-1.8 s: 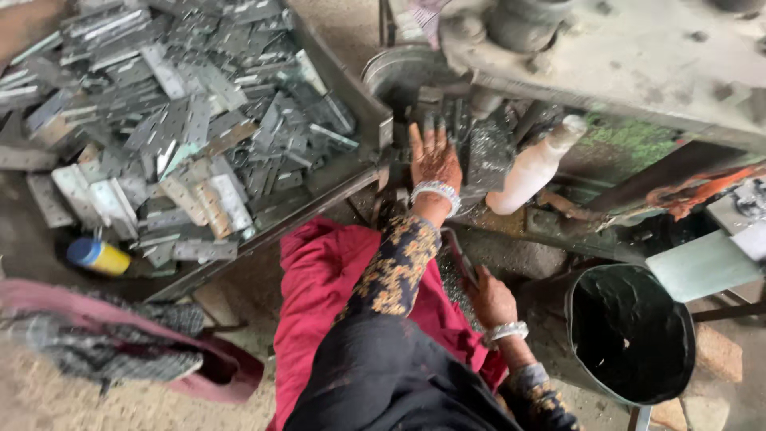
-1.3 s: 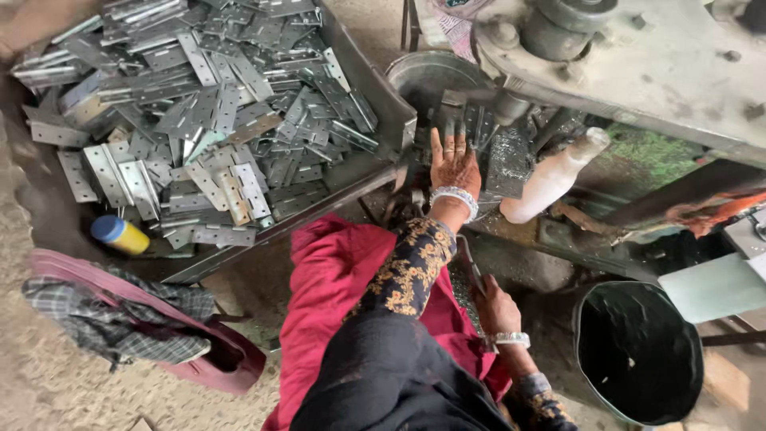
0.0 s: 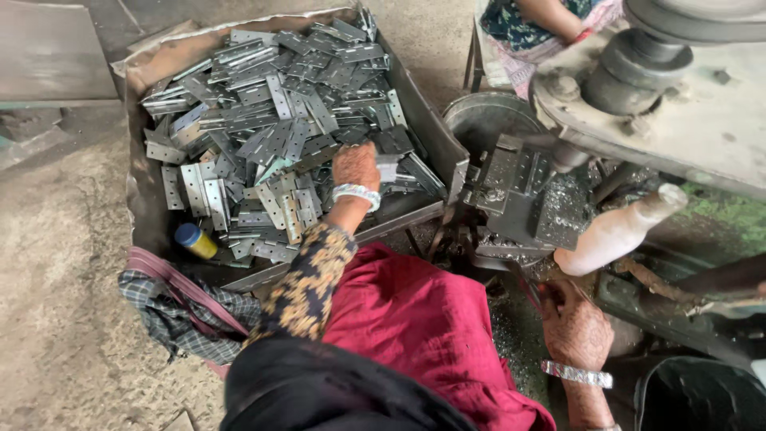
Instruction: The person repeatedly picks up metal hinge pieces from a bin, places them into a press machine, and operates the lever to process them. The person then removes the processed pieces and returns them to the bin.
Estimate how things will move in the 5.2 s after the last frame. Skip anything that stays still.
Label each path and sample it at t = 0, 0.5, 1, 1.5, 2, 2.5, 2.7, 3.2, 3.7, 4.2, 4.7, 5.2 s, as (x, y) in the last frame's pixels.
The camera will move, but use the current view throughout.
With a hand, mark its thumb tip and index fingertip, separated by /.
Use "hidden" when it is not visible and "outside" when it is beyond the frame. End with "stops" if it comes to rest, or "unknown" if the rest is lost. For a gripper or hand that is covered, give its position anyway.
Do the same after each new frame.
reddish metal press lever: (528, 287) (526, 292) (513, 329) (520, 303) (513, 311) (512, 323) (518, 307) (524, 300) (526, 305) (519, 298) (519, 304) (515, 319)
grey metal hinge: (385, 168) (508, 203) (515, 191) (524, 180) (525, 185) (529, 175) (531, 173) (528, 175) (531, 164) (531, 164) hidden hidden
left hand: (372, 163)/(374, 158) (510, 227)/(508, 202) (522, 225)/(510, 209) (517, 227)/(509, 214) (512, 227)/(511, 213) (518, 212)/(518, 193) (518, 211)/(517, 195) (526, 226)/(513, 208) (538, 218)/(530, 208) (521, 234)/(514, 211) (528, 232)/(511, 210) (524, 226)/(508, 203)
right hand: (542, 293)/(549, 283) (534, 296)/(545, 284) (507, 337)/(528, 327) (516, 327)/(537, 319) (513, 340)/(531, 334) (514, 340)/(532, 334) (518, 336)/(532, 332) (522, 325)/(538, 315) (519, 317)/(537, 305) (513, 322)/(534, 311) (511, 324)/(535, 310) (512, 338)/(531, 330)

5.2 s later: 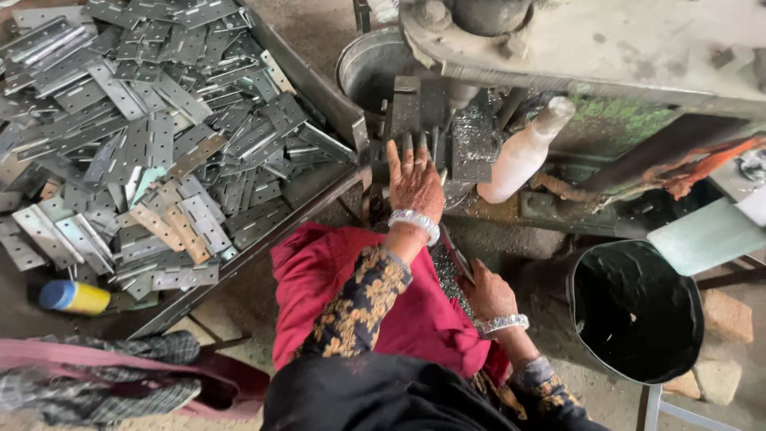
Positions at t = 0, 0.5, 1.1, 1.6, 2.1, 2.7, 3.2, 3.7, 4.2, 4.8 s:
reddish metal press lever: (457, 257) (460, 257) (455, 256) (456, 260) (457, 257) (457, 236) (446, 229) (440, 225) (450, 235) (454, 238)
grey metal hinge: (431, 139) (433, 140) (435, 124) (434, 113) (435, 113) (436, 113) hidden hidden hidden hidden
grey metal hinge: hidden hidden hidden hidden hidden (284, 102) (317, 125) (350, 148) (384, 171) (421, 151)
left hand: (442, 169)/(422, 149) (439, 171)/(425, 152) (436, 161)/(428, 146) (435, 154)/(429, 133) (436, 149)/(430, 132) (306, 117)/(291, 94) (269, 144)/(259, 146) (253, 151)/(247, 144) (371, 182)/(363, 158) (438, 179)/(420, 163)
right hand: (458, 276)/(473, 262) (460, 268)/(474, 262) (459, 272)/(473, 264) (459, 276)/(474, 265) (460, 281)/(474, 273) (470, 238)/(480, 226) (446, 242)/(458, 231) (437, 237)/(450, 227) (461, 246)/(469, 235) (458, 254)/(470, 236)

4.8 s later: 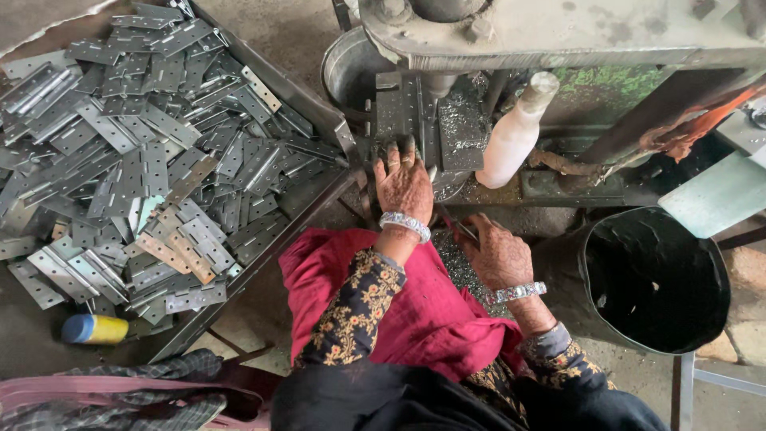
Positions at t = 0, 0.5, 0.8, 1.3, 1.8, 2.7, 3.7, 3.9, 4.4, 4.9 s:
reddish metal press lever: (457, 227) (459, 234) (458, 242) (460, 235) (454, 223) (459, 226) (461, 247) (463, 234) (460, 236) (463, 225)
grey metal hinge: (413, 144) (416, 127) (421, 118) (419, 106) (420, 104) hidden hidden hidden hidden hidden
grey metal hinge: hidden hidden hidden hidden (415, 148) (422, 129) (423, 118) (422, 113) (421, 101) (422, 102)
left hand: (434, 170)/(415, 156) (432, 156)/(416, 143) (425, 155)/(417, 138) (421, 140)/(415, 124) (432, 174)/(413, 155) (431, 156)/(416, 140) (433, 151)/(420, 133) (425, 143)/(418, 130) (427, 137)/(419, 116) (331, 182)/(321, 166)
right hand: (463, 243)/(473, 224) (459, 261)/(476, 257) (459, 263)/(475, 257) (463, 262)/(479, 253) (462, 227)/(481, 204) (465, 244)/(477, 218) (464, 262)/(479, 257) (466, 259)/(482, 255) (467, 260)/(482, 249) (481, 229)/(491, 203)

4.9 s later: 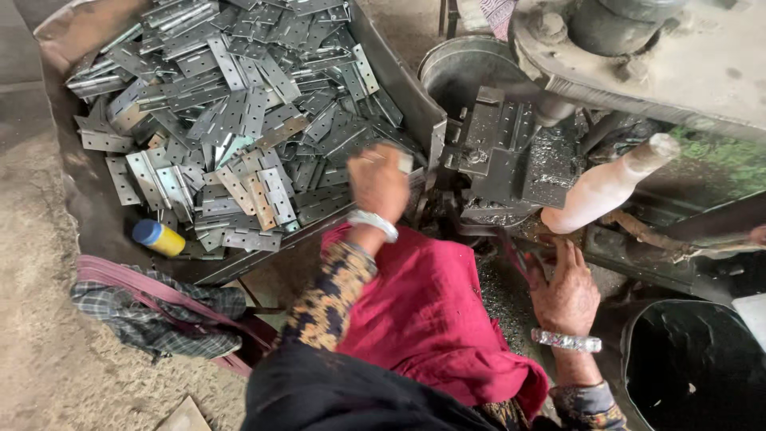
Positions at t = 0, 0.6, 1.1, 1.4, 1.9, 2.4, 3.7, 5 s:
reddish metal press lever: (515, 257) (515, 255) (511, 254) (513, 255) (502, 277) stops
grey metal hinge: hidden (355, 138) (468, 159) (496, 167) (505, 148) (507, 145) (510, 133) hidden
left hand: (400, 175)/(395, 157) (345, 163)/(345, 131) (466, 187)/(475, 165) (511, 197)/(496, 171) (504, 188)/(491, 165) (504, 190)/(493, 172) (507, 162)/(499, 147) (514, 182)/(498, 164)
right hand: (532, 267)/(552, 245) (529, 259)/(542, 243) (521, 258)/(534, 249) (513, 268)/(529, 254) (499, 296)/(517, 290) (500, 295)/(516, 296) (499, 297)/(517, 287) (498, 298)/(516, 294)

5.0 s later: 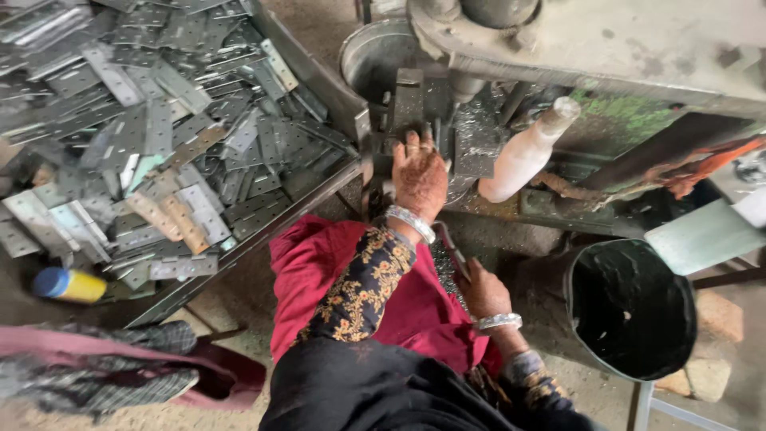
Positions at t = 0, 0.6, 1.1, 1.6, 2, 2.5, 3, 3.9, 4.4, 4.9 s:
reddish metal press lever: (454, 254) (459, 242) (456, 244) (456, 229) (460, 228) (456, 227) (460, 230) (455, 253) (458, 240) (456, 239)
grey metal hinge: (433, 134) (438, 116) (438, 105) (439, 105) (439, 105) (439, 105) (439, 105) hidden hidden hidden
grey metal hinge: hidden hidden hidden hidden (311, 142) (347, 146) (433, 155) (435, 123) (438, 117) (438, 114)
left hand: (448, 160)/(430, 145) (438, 152)/(431, 142) (439, 136)/(431, 125) (354, 176)/(350, 158) (313, 167)/(327, 140) (333, 158)/(338, 144) (447, 185)/(436, 157) (442, 160)/(430, 137) (435, 154)/(429, 132) (435, 153)/(427, 131)
right hand: (453, 273)/(469, 266) (459, 265)/(476, 263) (458, 267)/(474, 263) (477, 238)/(487, 208) (477, 232)/(482, 209) (472, 229)/(481, 208) (467, 238)/(478, 214) (456, 271)/(471, 262) (462, 265)/(478, 257) (457, 267)/(470, 257)

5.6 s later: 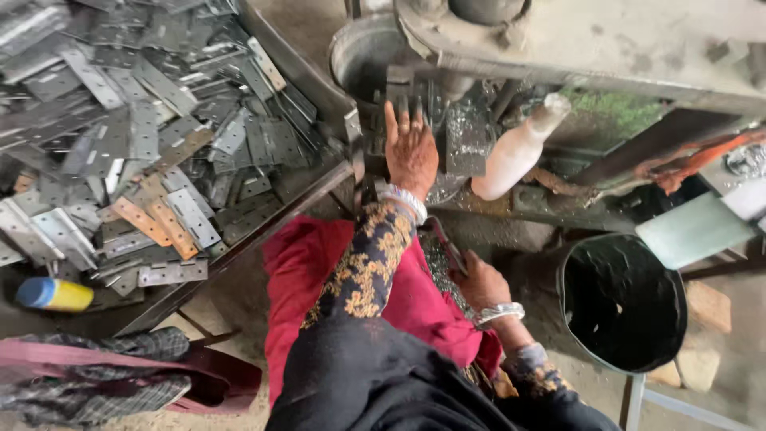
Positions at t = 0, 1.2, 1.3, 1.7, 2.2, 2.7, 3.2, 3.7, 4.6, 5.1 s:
reddish metal press lever: (448, 248) (450, 224) (444, 235) (448, 233) (447, 250) (449, 250) (451, 216) (451, 216) (449, 217) (446, 237)
grey metal hinge: hidden (424, 126) (424, 126) (425, 125) (427, 108) (428, 103) (429, 105) (429, 105) (429, 105) hidden
grey metal hinge: hidden hidden hidden hidden hidden hidden hidden (287, 105) (425, 151) (423, 130)
left hand: (430, 136)/(421, 114) (440, 149)/(419, 128) (438, 151)/(417, 132) (430, 155)/(421, 144) (428, 145)/(420, 131) (431, 140)/(421, 121) (322, 139)/(297, 127) (312, 134)/(301, 126) (425, 184)/(431, 162) (440, 165)/(416, 146)
right hand: (450, 270)/(464, 255) (454, 240)/(471, 218) (452, 257)/(467, 243) (450, 257)/(466, 246) (450, 262)/(467, 250) (450, 275)/(466, 258) (471, 211)/(484, 185) (467, 205)/(479, 187) (463, 212)/(476, 192) (453, 256)/(472, 245)

